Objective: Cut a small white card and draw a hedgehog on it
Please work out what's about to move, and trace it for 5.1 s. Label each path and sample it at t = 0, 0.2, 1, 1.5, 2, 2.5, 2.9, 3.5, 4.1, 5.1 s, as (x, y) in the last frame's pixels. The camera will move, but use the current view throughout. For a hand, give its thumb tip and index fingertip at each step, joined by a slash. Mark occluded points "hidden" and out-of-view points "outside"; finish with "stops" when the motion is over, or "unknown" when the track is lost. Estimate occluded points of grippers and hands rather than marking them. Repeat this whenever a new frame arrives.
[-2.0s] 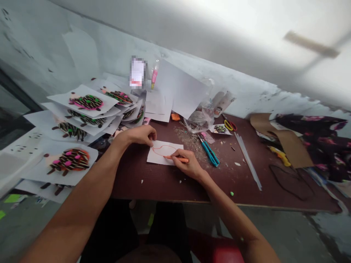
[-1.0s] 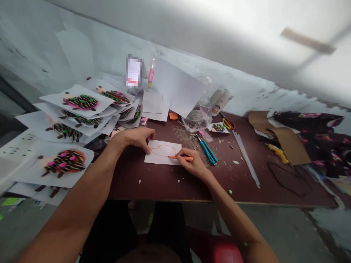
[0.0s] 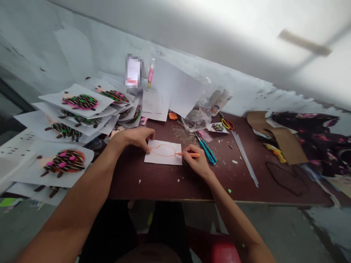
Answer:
orange marker pen: (188, 155) (179, 152) (161, 150) (163, 152) (162, 152) (161, 151) (166, 153) (165, 152) (166, 146) (162, 148)
right hand: (184, 152)/(186, 157) (176, 150)/(174, 152) (157, 149)/(155, 151) (158, 151)/(158, 155) (158, 151)/(157, 154) (157, 151)/(156, 153) (161, 153)/(160, 156) (160, 153)/(160, 156) (162, 147)/(159, 147) (157, 147)/(155, 148)

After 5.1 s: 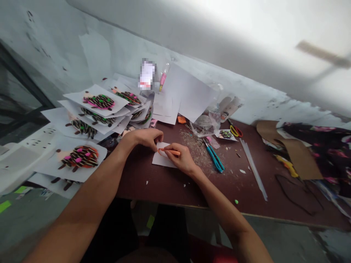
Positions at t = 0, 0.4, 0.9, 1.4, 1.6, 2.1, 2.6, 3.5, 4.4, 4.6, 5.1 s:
orange marker pen: (170, 151) (171, 153) (172, 153) (176, 152) (177, 152) (178, 150) (176, 152) (173, 152) (169, 152) stops
right hand: (165, 150)/(163, 151) (167, 152)/(165, 154) (168, 152)/(166, 154) (172, 152)/(170, 155) (173, 151)/(171, 154) (174, 150)/(173, 152) (173, 150)/(172, 153) (169, 151)/(167, 153) (165, 151)/(164, 153) stops

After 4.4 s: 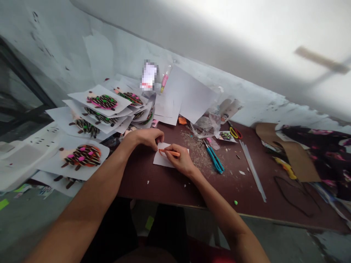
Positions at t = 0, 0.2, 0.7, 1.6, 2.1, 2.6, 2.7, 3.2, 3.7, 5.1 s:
orange marker pen: (170, 152) (170, 153) (169, 153) (180, 150) (177, 150) (181, 148) (185, 147) (183, 143) (179, 143) (171, 147)
left hand: (156, 150)/(161, 143) (156, 150)/(160, 143) (155, 150)/(161, 143) (161, 143)/(162, 140) (162, 143)/(162, 142) (161, 143)/(160, 144) (161, 143)/(161, 143) (160, 142)/(161, 143) (160, 143)/(162, 145) (158, 145)/(162, 145)
right hand: (166, 151)/(165, 154) (167, 151)/(165, 155) (166, 152)/(164, 154) (175, 146)/(170, 146) (173, 149)/(169, 143) (177, 145)/(175, 151) (180, 143)/(178, 150) (179, 141)/(179, 148) (174, 142)/(174, 146) (167, 147)/(165, 150)

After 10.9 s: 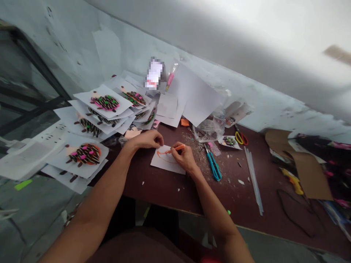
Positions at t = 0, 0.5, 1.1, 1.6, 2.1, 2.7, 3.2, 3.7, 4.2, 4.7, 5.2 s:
left hand: (158, 146)/(162, 146) (157, 154)/(161, 147) (156, 155)/(161, 146) (161, 145)/(162, 146) stops

